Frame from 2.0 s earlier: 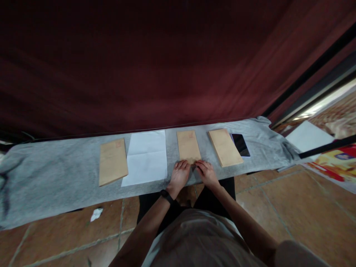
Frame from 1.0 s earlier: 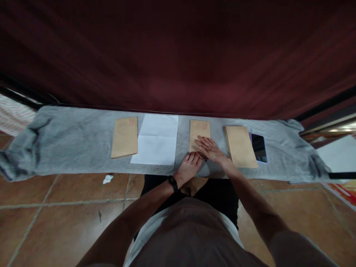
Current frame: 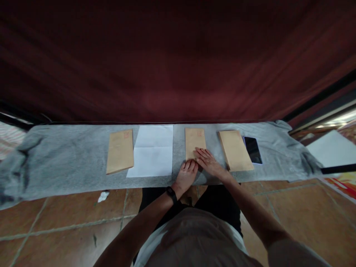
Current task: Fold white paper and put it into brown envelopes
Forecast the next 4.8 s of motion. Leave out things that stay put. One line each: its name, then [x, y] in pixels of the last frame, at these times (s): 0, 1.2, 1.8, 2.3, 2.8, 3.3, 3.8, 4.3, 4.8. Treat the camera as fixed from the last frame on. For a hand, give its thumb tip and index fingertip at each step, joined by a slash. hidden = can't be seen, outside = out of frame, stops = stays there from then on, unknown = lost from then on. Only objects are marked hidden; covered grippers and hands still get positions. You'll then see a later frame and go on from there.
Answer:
left hand: [194, 170]/[198, 165] [195, 165]/[197, 163] [206, 144]/[205, 136] [198, 160]/[198, 151] [194, 172]/[191, 160] [191, 163]/[186, 152] [201, 160]/[200, 155] [200, 162]/[196, 157] [189, 164]/[186, 155]
right hand: [198, 161]/[193, 153] [201, 174]/[199, 163] [200, 173]/[199, 161] [201, 173]/[199, 163] [203, 174]/[204, 162] [202, 171]/[202, 162] [204, 164]/[203, 160] [202, 162]/[199, 166] [200, 173]/[198, 163]

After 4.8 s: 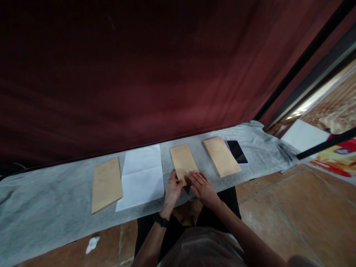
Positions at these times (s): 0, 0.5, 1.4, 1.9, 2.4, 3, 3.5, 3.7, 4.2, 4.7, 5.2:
left hand: [181, 181]/[177, 172] [193, 170]/[192, 160] [193, 160]/[192, 152] [188, 162]/[184, 152] [188, 179]/[187, 168] [193, 198]/[191, 182] [193, 199]/[190, 182] [193, 199]/[190, 182] [192, 186]/[190, 174] [187, 170]/[182, 160] [193, 167]/[189, 157]
right hand: [193, 187]/[189, 177] [191, 190]/[188, 181] [191, 189]/[187, 179] [192, 189]/[187, 178] [191, 190]/[188, 179] [189, 173]/[185, 165] [189, 175]/[187, 165] [194, 190]/[193, 176] stops

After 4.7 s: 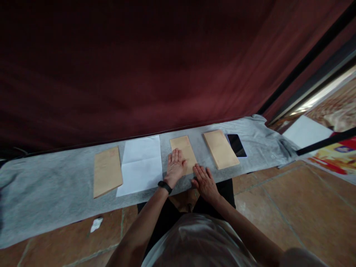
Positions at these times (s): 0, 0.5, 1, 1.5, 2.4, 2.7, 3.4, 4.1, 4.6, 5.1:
brown envelope: [183, 154] [183, 154] [183, 154] [183, 154] [183, 154] [183, 154] [183, 154] [183, 156] [183, 149] [220, 142]
left hand: [185, 161]/[180, 151] [192, 158]/[188, 149] [188, 159]/[182, 150] [189, 182]/[191, 170] [191, 188]/[188, 174] [191, 188]/[189, 174] [191, 188]/[189, 174] [190, 188]/[189, 172] [188, 185]/[185, 170] [185, 182]/[184, 170]
right hand: [193, 181]/[193, 168] [193, 180]/[193, 168] [193, 180]/[193, 168] [193, 181]/[193, 169] [190, 174]/[186, 165] [184, 166]/[178, 159] [186, 168]/[183, 157] [196, 173]/[197, 165] [196, 167]/[197, 164] [232, 155]/[232, 154]

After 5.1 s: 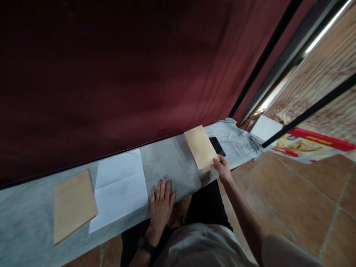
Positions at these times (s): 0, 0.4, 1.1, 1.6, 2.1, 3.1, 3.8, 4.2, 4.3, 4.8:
brown envelope: [201, 147] [202, 152] [201, 152] [205, 153] stops
white paper sheet: [119, 187] [119, 187] [119, 187] [119, 187] [118, 187] [157, 178] stops
left hand: [173, 194]/[170, 182] [172, 195]/[170, 182] [173, 195]/[170, 184] [173, 196]/[171, 184] [149, 202]/[140, 193] [158, 185]/[153, 174] [152, 171]/[148, 163] [154, 169]/[148, 161] [150, 171]/[143, 164] [152, 189]/[147, 179]
right hand: [214, 158]/[214, 157] [215, 161]/[216, 159] [206, 163]/[209, 154] [197, 158]/[201, 147] [186, 177]/[182, 168] [170, 175]/[166, 167] [162, 160]/[161, 153] [162, 156]/[162, 148] [166, 153]/[167, 146] [167, 186]/[164, 175]

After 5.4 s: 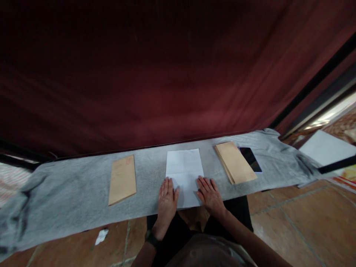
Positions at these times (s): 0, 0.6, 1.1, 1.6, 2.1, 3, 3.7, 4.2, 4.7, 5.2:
white paper sheet: [185, 176] [184, 180] [181, 154] [188, 167] [187, 179] [185, 175] [185, 175] [186, 176] [185, 174] [185, 171]
left hand: [177, 189]/[173, 179] [174, 166]/[171, 166] [170, 147]/[168, 143] [168, 184]/[175, 179] [163, 200]/[176, 190] [204, 172]/[204, 163] [201, 167]/[200, 158] [178, 211]/[183, 197] [174, 203]/[176, 199] [169, 186]/[170, 188]
right hand: [198, 192]/[195, 180] [198, 163]/[197, 163] [199, 145]/[197, 143] [207, 171]/[202, 168] [208, 200]/[197, 190] [206, 202]/[198, 187] [204, 203]/[197, 187] [206, 199]/[198, 190] [205, 193]/[199, 190] [203, 177]/[207, 186]

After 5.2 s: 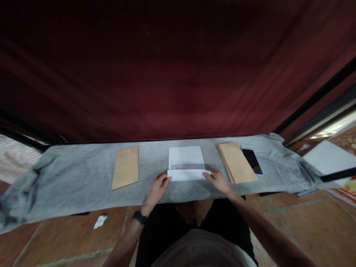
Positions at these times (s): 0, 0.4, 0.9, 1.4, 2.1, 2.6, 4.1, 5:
white paper sheet: [187, 165] [187, 162] [186, 159] [186, 157] stops
left hand: [171, 178]/[171, 180] [170, 168]/[170, 172] [169, 159]/[168, 161] [170, 153]/[169, 156] [171, 153]/[168, 156] [171, 153]/[168, 155] [186, 162]/[185, 153] [183, 156]/[179, 149]
right hand: [204, 174]/[207, 182] [201, 162]/[201, 167] [197, 156]/[200, 158] [197, 151]/[202, 153] [188, 159]/[187, 153] [188, 161]/[188, 152] [192, 155]/[193, 148] [192, 155]/[193, 148]

